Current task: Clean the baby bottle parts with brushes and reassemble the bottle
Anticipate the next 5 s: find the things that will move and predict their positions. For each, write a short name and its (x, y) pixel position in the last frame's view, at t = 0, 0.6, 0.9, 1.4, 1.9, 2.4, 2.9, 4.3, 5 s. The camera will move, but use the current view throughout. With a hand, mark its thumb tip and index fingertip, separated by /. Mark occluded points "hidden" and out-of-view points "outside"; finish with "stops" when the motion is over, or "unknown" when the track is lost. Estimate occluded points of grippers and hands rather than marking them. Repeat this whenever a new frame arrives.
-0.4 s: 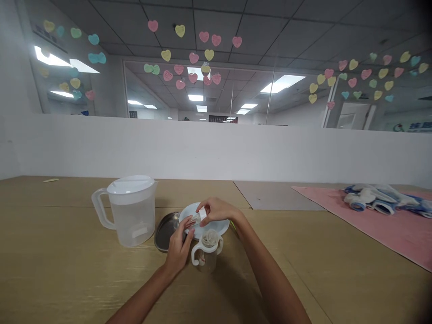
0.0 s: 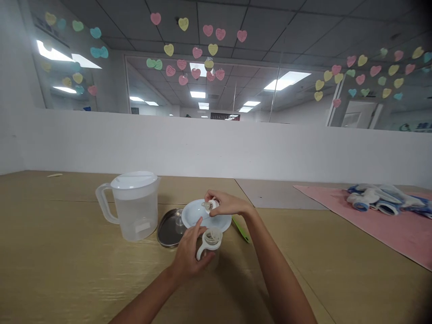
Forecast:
white bottle collar ring: (211, 206) (207, 233) stops
clear plastic bottle cap: (180, 221) (180, 221) (180, 221) (180, 221) (180, 221) (180, 221) hidden (199, 196) (211, 224)
left hand: (211, 251)/(200, 217) (206, 248)/(203, 220) (207, 248)/(205, 222) (205, 249)/(205, 227) (202, 250)/(202, 221) (208, 250)/(206, 222) (191, 233)/(188, 210) (196, 237)/(193, 215) (211, 247)/(209, 224)
right hand: (210, 216)/(204, 204) (210, 239)/(203, 228) (210, 231)/(205, 227) (200, 231)/(212, 226) (202, 229)/(202, 221) (201, 236)/(202, 226) (195, 235)/(203, 222) (200, 205)/(196, 188) (214, 237)/(206, 221)

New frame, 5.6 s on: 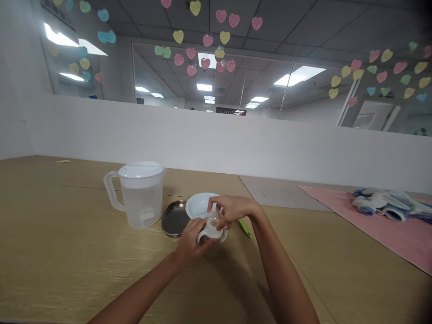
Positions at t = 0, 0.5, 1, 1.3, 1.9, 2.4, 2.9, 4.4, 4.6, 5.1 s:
clear plastic bottle cap: (215, 217) (214, 217) (216, 216) (219, 193) (210, 212) (205, 209) stops
left hand: (215, 239)/(214, 221) (219, 250)/(213, 222) (219, 247)/(213, 222) stops
right hand: (219, 234)/(210, 213) (217, 237)/(210, 214) (217, 233)/(210, 214) (218, 205)/(211, 187) (217, 213)/(212, 206) (210, 234)/(211, 219) (214, 235)/(208, 220) (214, 236)/(207, 225) (220, 234)/(206, 230) (212, 219)/(216, 218)

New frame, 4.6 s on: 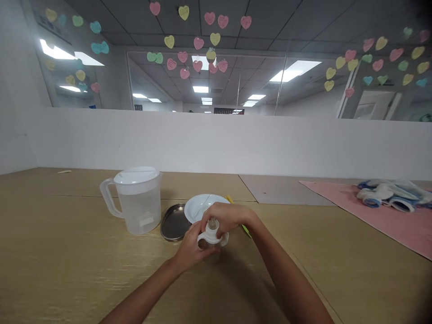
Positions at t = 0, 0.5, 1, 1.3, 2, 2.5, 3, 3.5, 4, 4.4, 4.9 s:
white bottle collar ring: (213, 230) (213, 231) (214, 216) (219, 187) (208, 207) (216, 200) (212, 212) (200, 209) (193, 213) (192, 215) (194, 217)
clear silicone nipple: (213, 222) (213, 223) (215, 208) (223, 182) (212, 202) (220, 196) (215, 207) (202, 204) (195, 209) (194, 212) (196, 213)
thin straw with white weight: hidden hidden (213, 233) (213, 206) (201, 218) (208, 211) hidden hidden hidden hidden hidden
left hand: (217, 248)/(210, 222) (216, 248)/(209, 217) (216, 250)/(206, 213) (201, 234)/(197, 210) (198, 225)/(204, 217) (199, 224)/(205, 222) (198, 224)/(206, 220) (198, 223)/(193, 206) (194, 219)/(192, 206) (194, 221)/(191, 207) (197, 222)/(193, 207)
right hand: (217, 236)/(204, 233) (209, 221)/(213, 220) (220, 207)/(210, 203) (225, 179)/(225, 174) (212, 199)/(212, 198) (221, 193)/(220, 193) (214, 205)/(213, 203) (202, 203)/(202, 202) (191, 216)/(190, 207) (196, 214)/(190, 217) (201, 212)/(193, 216)

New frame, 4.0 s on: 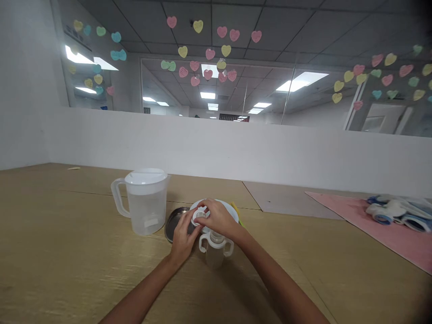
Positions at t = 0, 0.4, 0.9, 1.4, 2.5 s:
clear silicone nipple: (200, 213) (200, 216) (202, 217) (204, 216) (213, 217)
right hand: (197, 220)/(196, 210) (202, 218)/(196, 220) (207, 217)/(199, 220) (205, 215)/(196, 214) (218, 226)/(219, 223)

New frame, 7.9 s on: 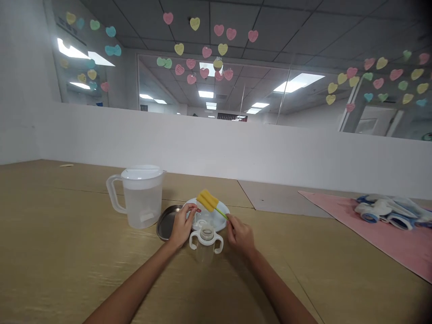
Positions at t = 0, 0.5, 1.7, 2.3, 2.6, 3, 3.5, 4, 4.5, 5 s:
clear plastic bottle cap: (203, 216) (203, 216) (203, 216) (203, 216) (203, 216) (200, 214) (195, 211) (187, 216) (186, 216) (174, 209)
yellow sponge brush with green handle: (219, 212) (211, 218) (210, 224) (225, 212) (228, 214) (218, 220) (216, 215) (208, 222) (214, 215) (222, 207)
thin straw with white weight: (198, 214) (192, 211) (191, 211) (174, 216) (173, 220) (170, 225) (166, 234) stops
left hand: (195, 210)/(198, 210) (190, 209)/(192, 208) (190, 210)/(187, 209) (175, 212)/(175, 213) (182, 210)/(185, 208) (194, 218)/(198, 218) (195, 218)/(200, 205) (184, 209)/(188, 205) (192, 216)/(189, 204) (177, 209)/(177, 200)
right hand: (228, 225)/(223, 218) (228, 226)/(219, 219) (224, 225)/(220, 223) (236, 216)/(234, 217) (236, 218)/(236, 222) (228, 223)/(227, 226) (228, 221)/(225, 218) (224, 228)/(219, 224) (229, 221)/(226, 216) (233, 216)/(232, 214)

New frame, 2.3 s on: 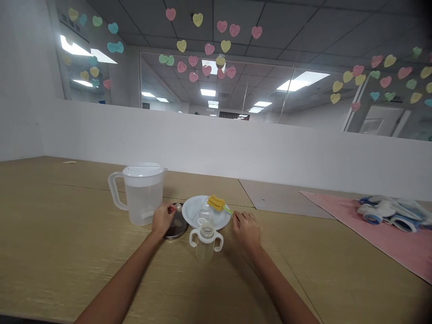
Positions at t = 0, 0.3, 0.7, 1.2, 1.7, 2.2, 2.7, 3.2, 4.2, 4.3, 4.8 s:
clear plastic bottle cap: (204, 213) (204, 213) (200, 211) (195, 208) (188, 212) (187, 212) (175, 205) (176, 210) stops
yellow sponge brush with green handle: (226, 209) (228, 212) (219, 217) (217, 212) (208, 219) (215, 212) (223, 205) (226, 207) (225, 205) (218, 212) (220, 209)
thin straw with white weight: (175, 212) (174, 216) (171, 221) (167, 229) stops
left hand: (176, 208)/(176, 209) (183, 206)/(186, 205) (195, 214)/(199, 214) (196, 214)/(201, 202) (185, 206)/(189, 201) (193, 212)/(190, 201) (178, 205)/(178, 196) (173, 210)/(174, 200) (198, 208)/(200, 206) (194, 209)/(195, 207) (195, 212)/(196, 208)
right hand: (237, 214)/(234, 215) (237, 216)/(237, 220) (228, 220)/(227, 223) (229, 218)/(225, 215) (224, 225)/(220, 221) (229, 218)/(227, 214) (234, 213)/(232, 211) (237, 214)/(233, 212) (237, 213)/(233, 211) (233, 216)/(229, 215) (232, 216)/(229, 215)

